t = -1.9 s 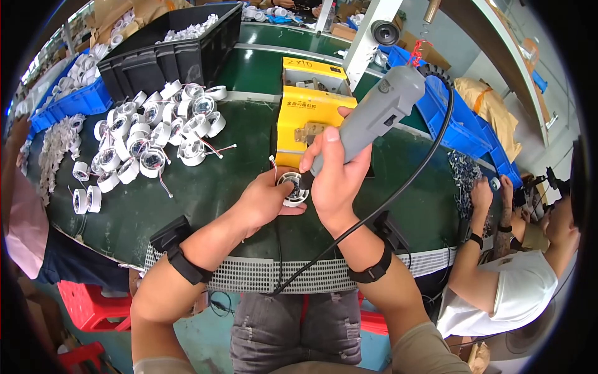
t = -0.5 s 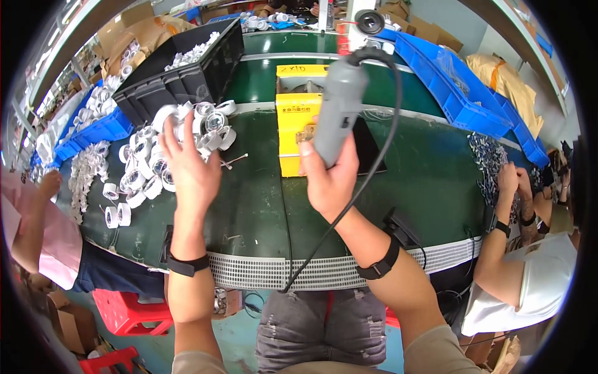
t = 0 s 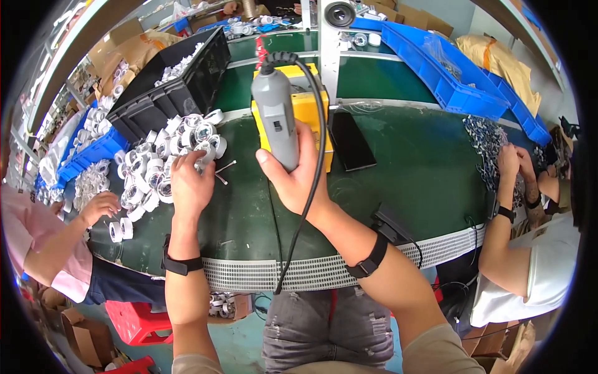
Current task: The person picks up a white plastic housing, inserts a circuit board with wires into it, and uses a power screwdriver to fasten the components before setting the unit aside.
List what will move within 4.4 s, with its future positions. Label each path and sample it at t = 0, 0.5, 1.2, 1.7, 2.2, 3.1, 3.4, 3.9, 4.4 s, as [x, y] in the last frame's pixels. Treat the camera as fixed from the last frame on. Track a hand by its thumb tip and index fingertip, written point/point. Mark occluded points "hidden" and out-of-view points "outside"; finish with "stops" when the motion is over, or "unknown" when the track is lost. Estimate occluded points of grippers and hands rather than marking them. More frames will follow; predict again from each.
gray power screwdriver: [277, 117] [259, 122] [241, 127] [226, 116] stops
white round housing with wired board: hidden hidden [455, 126] [432, 124] [291, 200] [289, 183] [286, 187] [285, 174] [288, 182]
left hand: [209, 165]/[201, 153] [208, 173]/[195, 149] [255, 179]/[253, 164] [286, 203]/[272, 208] [261, 190]/[285, 170] [261, 155]/[300, 167] [266, 162]/[300, 167] [267, 160]/[288, 151] [283, 179]/[293, 147]
right hand: [260, 157]/[278, 124] [257, 156]/[275, 124] [257, 158]/[277, 119] [418, 121]/[439, 115] [282, 212]/[277, 177] [314, 200]/[317, 196] [306, 196]/[312, 195] [321, 178]/[317, 167] [304, 191]/[299, 176]

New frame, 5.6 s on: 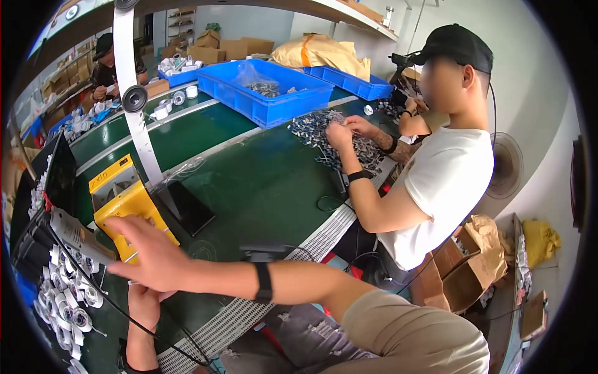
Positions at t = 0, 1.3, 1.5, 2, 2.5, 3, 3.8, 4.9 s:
gray power screwdriver: [82, 237] [133, 160] [129, 161] [133, 194] [146, 190] [144, 197] [102, 226] [124, 215]
white round housing with wired board: hidden hidden [169, 274] [158, 280] [165, 278] [165, 278] hidden [80, 260]
right hand: [118, 266]/[111, 226] [111, 186]/[118, 167] [110, 188]/[117, 172] [119, 233]/[125, 204] [125, 233]/[125, 206] [123, 237]/[124, 212] [114, 262]/[116, 225] [120, 250]/[123, 222]

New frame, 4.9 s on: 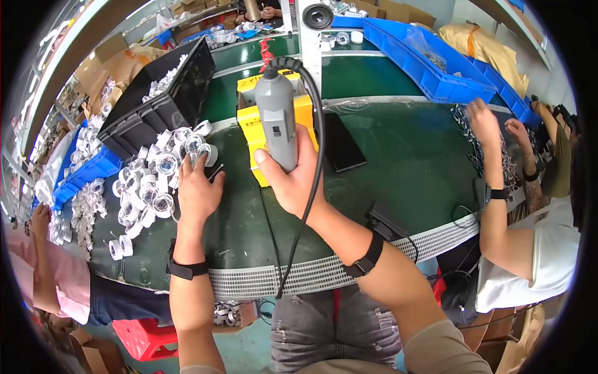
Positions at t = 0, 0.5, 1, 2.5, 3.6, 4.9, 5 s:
gray power screwdriver: [278, 122] [219, 136] [219, 136] [219, 136] [219, 136] [221, 131] [226, 117]
white round housing with wired board: hidden [413, 118] [398, 125] [281, 194] [279, 187] [290, 213] [289, 213]
left hand: [218, 173]/[201, 153] [213, 167]/[212, 164] [256, 216]/[260, 214] [264, 171]/[291, 175] [269, 180]/[284, 151] [297, 194]/[307, 182] [296, 192]/[307, 181]
right hand: [260, 154]/[274, 128] [328, 115]/[348, 98] [388, 129]/[406, 121] [297, 193]/[302, 195] [304, 185]/[296, 179] [219, 164]/[234, 123] [218, 151]/[235, 115]

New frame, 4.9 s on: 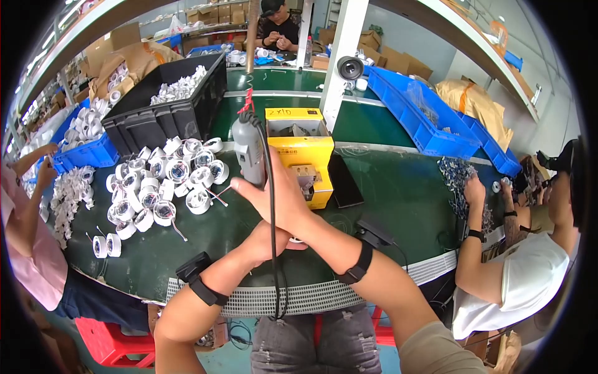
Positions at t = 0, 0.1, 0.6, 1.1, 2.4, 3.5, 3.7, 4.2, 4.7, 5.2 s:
gray power screwdriver: [249, 151] [262, 140] [349, 124] [342, 125] [304, 149] [253, 152] stops
white round housing with wired board: [295, 239] [295, 239] [301, 226] [299, 226] [228, 205] hidden hidden hidden hidden hidden
white round housing with wired board: hidden hidden hidden hidden hidden [454, 188] [454, 188] [373, 182] [302, 210] [298, 208]
left hand: [303, 223]/[311, 213] [302, 221]/[312, 213] [300, 222]/[305, 216] [300, 220]/[306, 217] [231, 195]/[229, 186] [237, 191]/[236, 183] [232, 197]/[227, 196] [284, 227]/[285, 227] [295, 232]/[292, 193] [285, 211]/[292, 192]
right hand: [240, 182]/[261, 147] [246, 171]/[267, 140] [330, 126]/[335, 114] [324, 133]/[326, 124] [295, 180]/[301, 151] [486, 355]/[448, 369] [413, 172]/[416, 167] [360, 196]/[363, 164] [308, 224]/[312, 179] [309, 216]/[307, 215]

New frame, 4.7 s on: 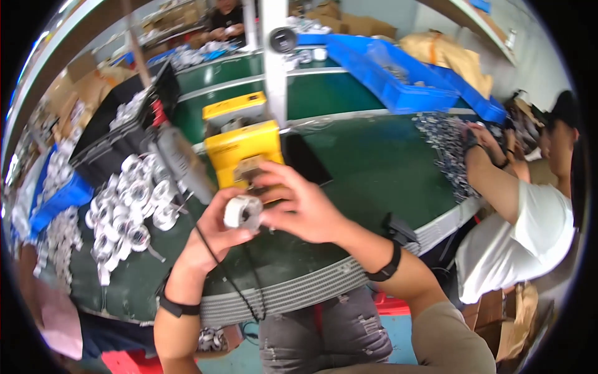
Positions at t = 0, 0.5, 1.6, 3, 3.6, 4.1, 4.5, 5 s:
gray power screwdriver: [184, 164] [184, 164] [184, 164] [184, 164] [184, 164] [237, 118] [274, 102] [273, 106]
white round housing with wired board: [244, 213] [240, 211] [243, 212] [243, 221] [250, 219] [256, 227] stops
left hand: [252, 233]/[246, 191] [237, 213]/[245, 190] [220, 199]/[236, 185] [232, 212]/[247, 182] [260, 212]/[263, 195] [267, 216]/[272, 208] stops
right hand: [265, 222]/[262, 172] [265, 212]/[264, 211] [260, 212]/[259, 196] [259, 220]/[260, 210] [262, 203]/[257, 190] [221, 149]/[234, 114] [260, 112]/[273, 90] [259, 114]/[269, 94]

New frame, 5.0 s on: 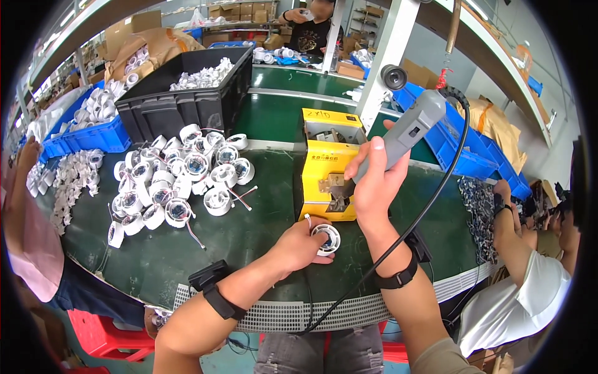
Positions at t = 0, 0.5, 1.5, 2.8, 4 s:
gray power screwdriver: [400, 137] [412, 161] [391, 178] [397, 157] [397, 157]
white round housing with wired board: [324, 239] [322, 237] [322, 238] [246, 202] [287, 206]
left hand: [326, 235]/[331, 228] [324, 231]/[329, 227] [322, 232]/[326, 227] [231, 220]/[243, 200] [260, 195]/[276, 175]
right hand: [379, 137]/[384, 123] [384, 163]/[385, 148] [353, 192]/[353, 170] [294, 218]/[303, 194] [307, 215]/[306, 194]

